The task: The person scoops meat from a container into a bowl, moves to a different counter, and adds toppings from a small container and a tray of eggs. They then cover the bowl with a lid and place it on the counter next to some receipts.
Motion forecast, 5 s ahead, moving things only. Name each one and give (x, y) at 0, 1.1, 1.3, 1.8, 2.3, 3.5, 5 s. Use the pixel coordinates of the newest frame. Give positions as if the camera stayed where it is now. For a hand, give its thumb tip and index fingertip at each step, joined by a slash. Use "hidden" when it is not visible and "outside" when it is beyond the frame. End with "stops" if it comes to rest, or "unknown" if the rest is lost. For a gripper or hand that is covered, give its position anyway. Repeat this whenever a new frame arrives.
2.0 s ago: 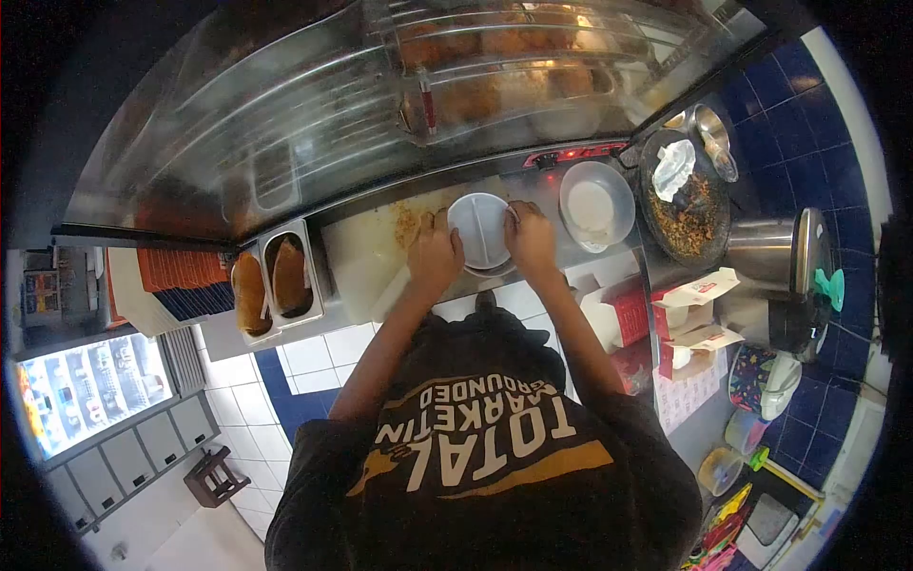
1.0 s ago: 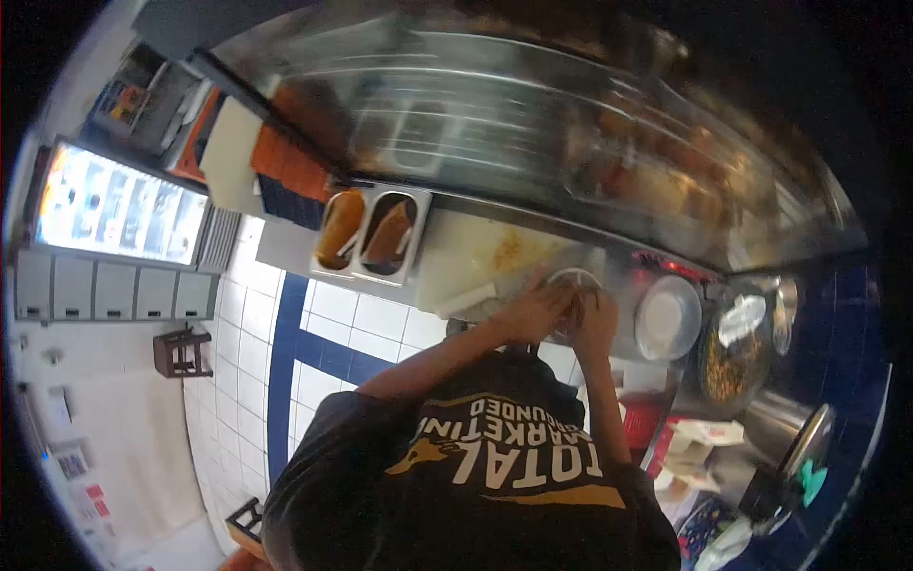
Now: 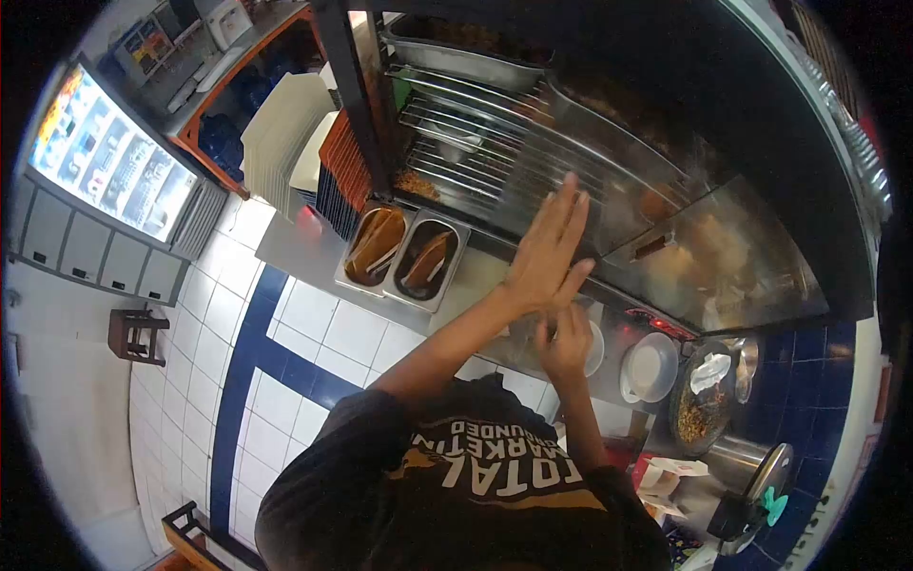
sliding glass door panel: (606, 214) (634, 220) stops
steel pan of shredded meat: (459, 138) (449, 185) (464, 223) (502, 302) (489, 301) (473, 290) (473, 290)
steel pan lid: (461, 133) (450, 177) (465, 213) (502, 296) (487, 295) (452, 278) (323, 263)
left hand: (587, 252)/(568, 185) (431, 195)/(432, 187) (444, 243)/(442, 226) (484, 324)/(481, 310) (475, 326)/(473, 332) (461, 325)/(456, 305) (410, 330)/(416, 328)
right hand: (546, 315)/(553, 302) (540, 314)/(546, 302) (546, 317)/(552, 307) (541, 298)/(536, 299) (515, 301)/(522, 302) (528, 310)/(525, 307) (500, 286)/(501, 278)

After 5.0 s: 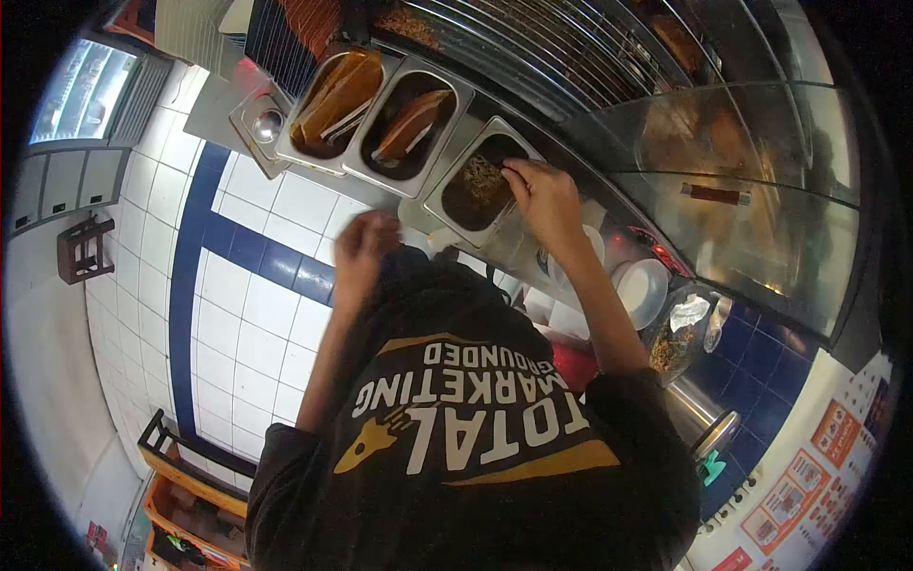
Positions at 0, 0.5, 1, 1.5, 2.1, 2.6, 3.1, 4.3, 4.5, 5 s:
black serving spoon: (494, 173) (485, 200) (484, 194) (479, 198) (474, 211) (480, 207) (489, 194) (511, 194) (519, 196) (510, 209)
left hand: (378, 218)/(386, 214) (434, 217)/(445, 229) (438, 217)/(444, 229) (439, 217)/(443, 229) (439, 217)/(445, 230) (439, 217)/(444, 230) (439, 218)/(444, 229) (440, 217)/(448, 231) (442, 218)/(447, 231) (431, 240)/(436, 247)
right hand: (508, 173)/(511, 162) (502, 214)/(502, 204) (505, 201)/(502, 191) (494, 207)/(493, 200) (483, 204)/(484, 200) (507, 200)/(503, 195) (526, 190)/(520, 188) (551, 207)/(544, 202) (559, 213)/(554, 207) (542, 233)/(534, 228)

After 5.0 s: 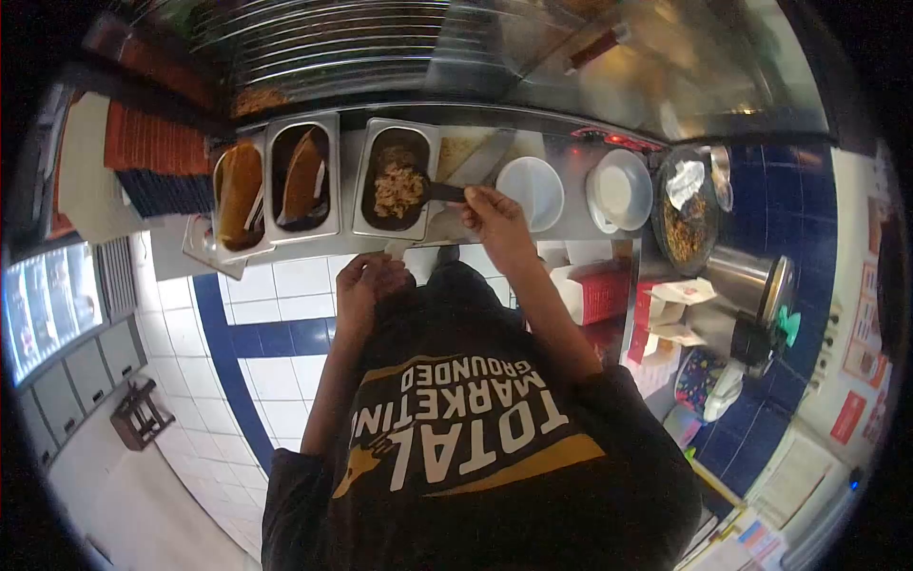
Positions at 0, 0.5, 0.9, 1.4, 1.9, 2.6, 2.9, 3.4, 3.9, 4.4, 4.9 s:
black serving spoon: (428, 190) (488, 194) (593, 212) (557, 192) (563, 194) (402, 189) (385, 201) (396, 201) (398, 197) (527, 185) (563, 212)
left hand: (377, 256)/(389, 258) (372, 266)/(383, 268) (370, 269)/(381, 271) (368, 265)/(381, 268) (371, 262)/(382, 264) (369, 244)/(383, 249) (364, 237)/(383, 243) (366, 237)/(386, 244) (361, 238)/(382, 244) (361, 243)/(378, 246) (369, 248)/(385, 252)
right hand: (469, 193)/(461, 193) (530, 215)/(521, 209) (619, 240)/(612, 235) (568, 206)/(571, 202) (573, 214)/(576, 208) (424, 206)/(424, 194) (394, 201)/(395, 199) (412, 193)/(410, 194) (427, 189)/(422, 187) (571, 203)/(561, 198) (573, 236)/(578, 228)

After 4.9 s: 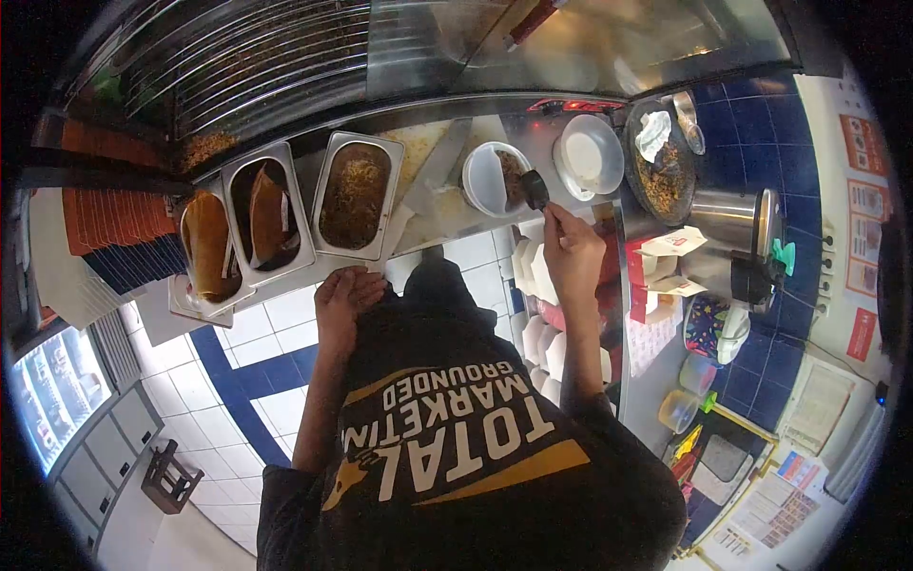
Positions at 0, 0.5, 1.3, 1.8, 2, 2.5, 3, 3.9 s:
black serving spoon: (535, 191) (532, 189) (518, 166) (525, 180) (546, 181) (524, 187) (523, 185) (525, 172)
left hand: (348, 269)/(365, 270) (349, 272)/(364, 270) (347, 271)/(363, 271) (369, 278)/(382, 282) (468, 258)/(468, 236) (502, 212)/(488, 181) (508, 221)/(490, 205) (497, 229)/(486, 213)
right hand: (550, 214)/(553, 204) (545, 218)/(548, 205) (545, 174)/(544, 169) (547, 193)/(549, 191) (569, 200)/(570, 193) (543, 206)/(546, 199) (543, 209)/(545, 199) (553, 189)/(552, 185)

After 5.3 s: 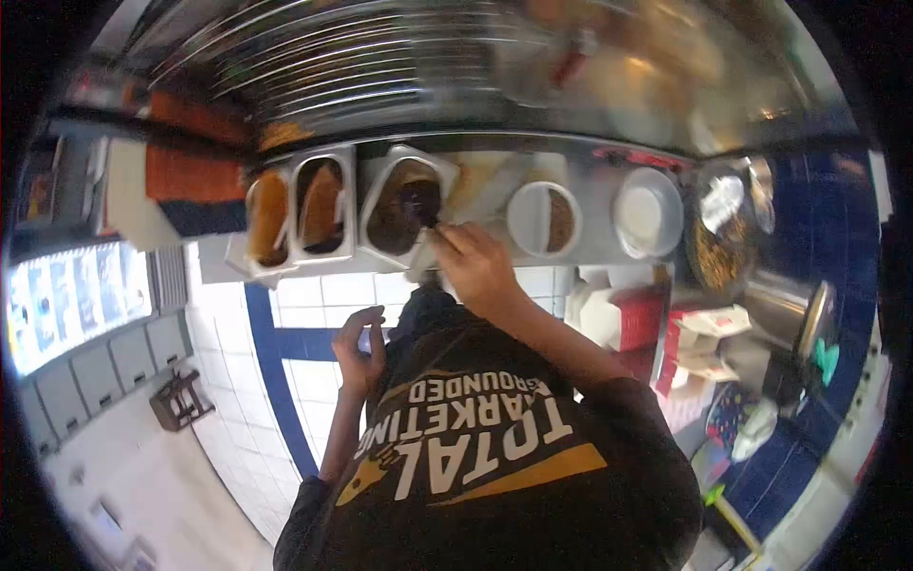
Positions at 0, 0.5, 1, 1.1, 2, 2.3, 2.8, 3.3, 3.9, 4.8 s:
steel pan lid: (245, 263) (248, 254) (240, 321) (292, 277) (410, 187) (411, 185) (326, 264) (348, 311) stops
black serving spoon: (422, 204) (411, 197) (411, 197) (411, 197) hidden hidden (407, 194) (401, 198) (391, 199) (401, 220)
left hand: (373, 324)/(378, 312) (272, 272)/(278, 277) (260, 372)/(261, 368) (283, 355)/(280, 356) (426, 234)/(399, 188) (416, 221)/(400, 197) (301, 297)/(310, 291) (334, 330)/(337, 317) stops
right hand: (443, 259)/(436, 239) (416, 216)/(425, 202) (455, 211)/(464, 200) (451, 207)/(456, 197) (426, 204)/(433, 201) (452, 207)/(457, 197) (412, 236)/(403, 228) (407, 202)/(409, 193) (392, 219)/(396, 215) (417, 216)/(418, 211)

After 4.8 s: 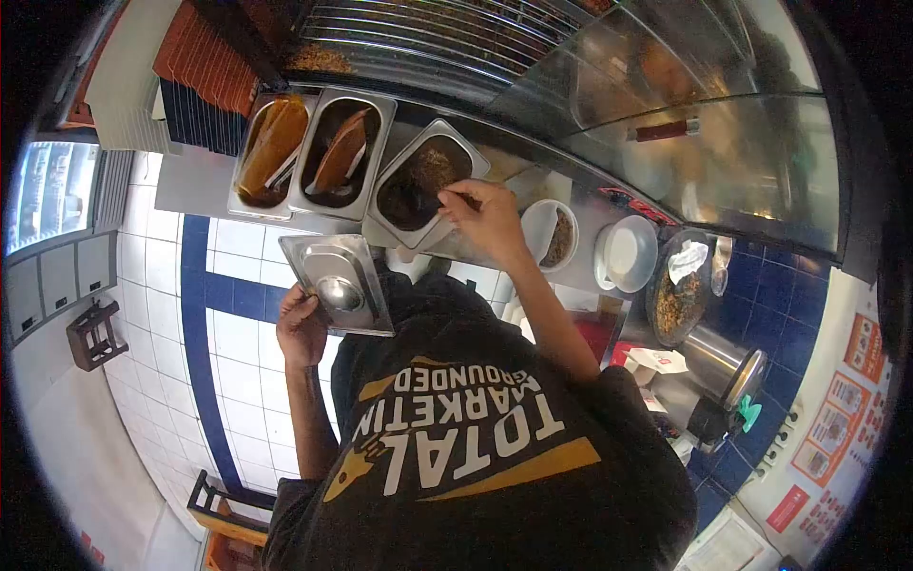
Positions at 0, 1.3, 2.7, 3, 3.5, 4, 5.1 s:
steel pan of shredded meat: (425, 184) (425, 184) (437, 172) (436, 166) (421, 122) (413, 22) hidden
steel pan lid: (338, 284) (384, 266) (461, 173) (448, 163) (445, 114) (438, 11) hidden
black serving spoon: (425, 197) (581, 257) hidden hidden hidden hidden hidden
left hand: (311, 301)/(321, 281) (355, 270)/(371, 250) (464, 233)/(461, 201) (457, 213)/(433, 139) (474, 170)/(418, 71) (447, 64)/(387, 0) (597, 27)/(583, 32)
right hand: (443, 198)/(442, 193) (578, 292)/(583, 284) (466, 186)/(463, 190) (458, 190)/(459, 186) (484, 152)/(485, 139) (420, 151)/(426, 128) (647, 163)/(652, 162)

